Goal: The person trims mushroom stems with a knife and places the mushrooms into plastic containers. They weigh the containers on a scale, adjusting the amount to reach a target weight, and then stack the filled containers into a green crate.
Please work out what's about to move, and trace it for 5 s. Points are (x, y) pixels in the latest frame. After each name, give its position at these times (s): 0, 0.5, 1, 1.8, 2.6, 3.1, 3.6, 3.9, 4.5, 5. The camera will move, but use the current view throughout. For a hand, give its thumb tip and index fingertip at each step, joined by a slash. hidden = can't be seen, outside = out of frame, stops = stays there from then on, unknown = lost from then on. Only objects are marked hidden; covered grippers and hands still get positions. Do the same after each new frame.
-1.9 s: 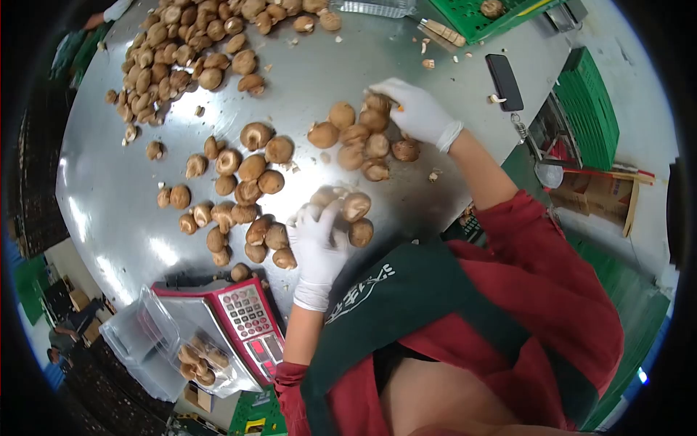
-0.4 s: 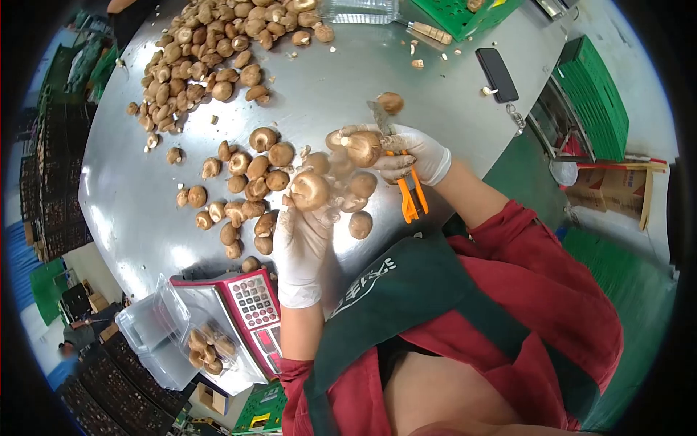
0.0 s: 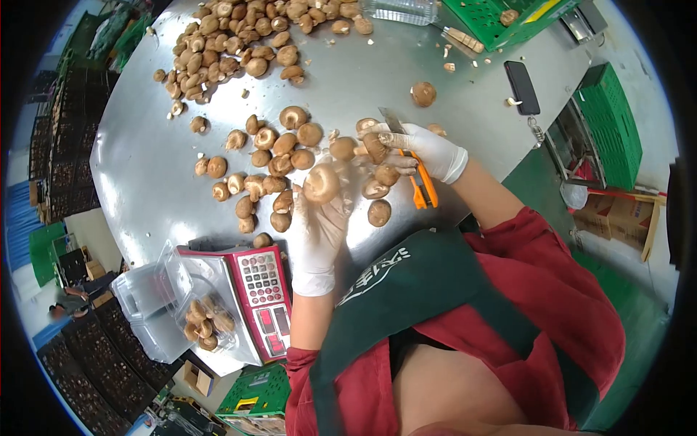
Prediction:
orange utility knife: (415, 170) (455, 142) (483, 122) (450, 79) (452, 83) (465, 83) (426, 86) (432, 87) stops
brown shiitake mushroom: (321, 183) (306, 197) (285, 207) hidden hidden hidden hidden hidden hidden hidden
brown shiitake mushroom: hidden hidden hidden (240, 186) (267, 214) (286, 226) (287, 212) (336, 189) hidden hidden
brown shiitake mushroom: hidden hidden hidden hidden hidden hidden hidden hidden (307, 197) (298, 175)
large bunch of shiitake mushrooms: (376, 163) (369, 166) (360, 165) stops
left hand: (290, 192)/(311, 169) (284, 211)/(298, 177) (320, 232)/(295, 214) (233, 199)/(224, 181) (279, 226)/(243, 206) (307, 229)/(268, 214) (308, 213)/(278, 210) (346, 198)/(316, 182) (323, 191)/(292, 176) (313, 187)/(268, 167)
right hand: (380, 136)/(370, 144) (361, 163)/(353, 139) (469, 99)/(452, 85) (442, 77)/(436, 59) (446, 88)/(449, 71) (462, 92)/(467, 80) (414, 92)/(410, 77) (324, 129)/(308, 120) (294, 126)/(292, 132) (362, 106)/(354, 99)

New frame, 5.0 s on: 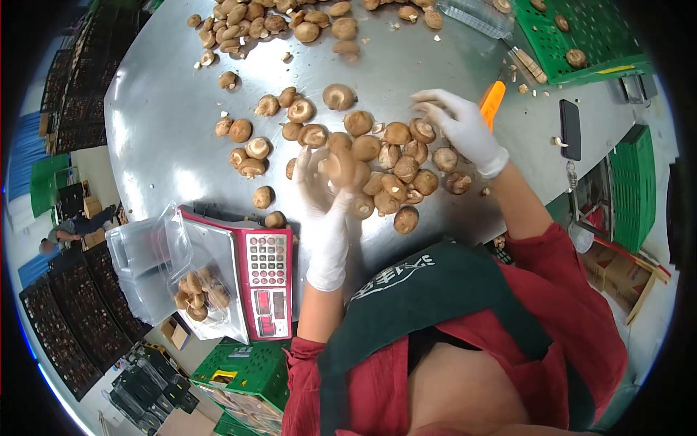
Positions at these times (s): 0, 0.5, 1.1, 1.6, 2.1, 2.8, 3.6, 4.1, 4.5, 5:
brown shiitake mushroom: (339, 167) (299, 205) (198, 300) (201, 306) stops
large bunch of shiitake mushrooms: (394, 166) (381, 178) (395, 177) (387, 170) (382, 171) (382, 171) (389, 165) (390, 184) (484, 211) (517, 250)
left hand: (355, 187)/(306, 150) (271, 224)/(304, 197) (198, 310)/(185, 307) (268, 174)/(237, 162) (296, 176)/(285, 161) (351, 235)/(312, 211) (320, 182)/(288, 155) (401, 243)/(348, 202) (477, 247)/(459, 195) (512, 280)/(538, 250)
right hand: (424, 108)/(415, 97) (394, 148)/(385, 134) (444, 148)/(436, 129) (414, 138)/(403, 135) (379, 80)/(365, 66) (331, 133)/(301, 97) (359, 105)/(341, 92) (413, 131)/(398, 127) (486, 186)/(472, 175) (548, 242)/(548, 238)

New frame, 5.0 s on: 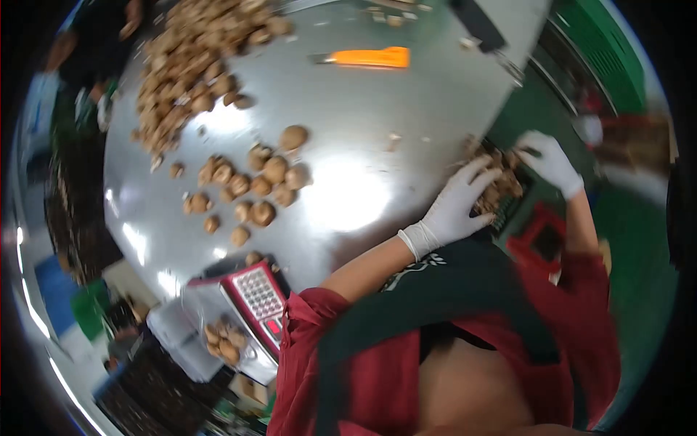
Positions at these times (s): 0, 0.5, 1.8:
small bunch of shiitake mushrooms: (253, 185) (275, 173) (381, 157)
left hand: (489, 217)/(498, 170) (247, 225)/(224, 242) (343, 189)/(316, 168)
right hand: (521, 153)/(520, 149) (253, 144)/(236, 132) (307, 157)/(302, 153)

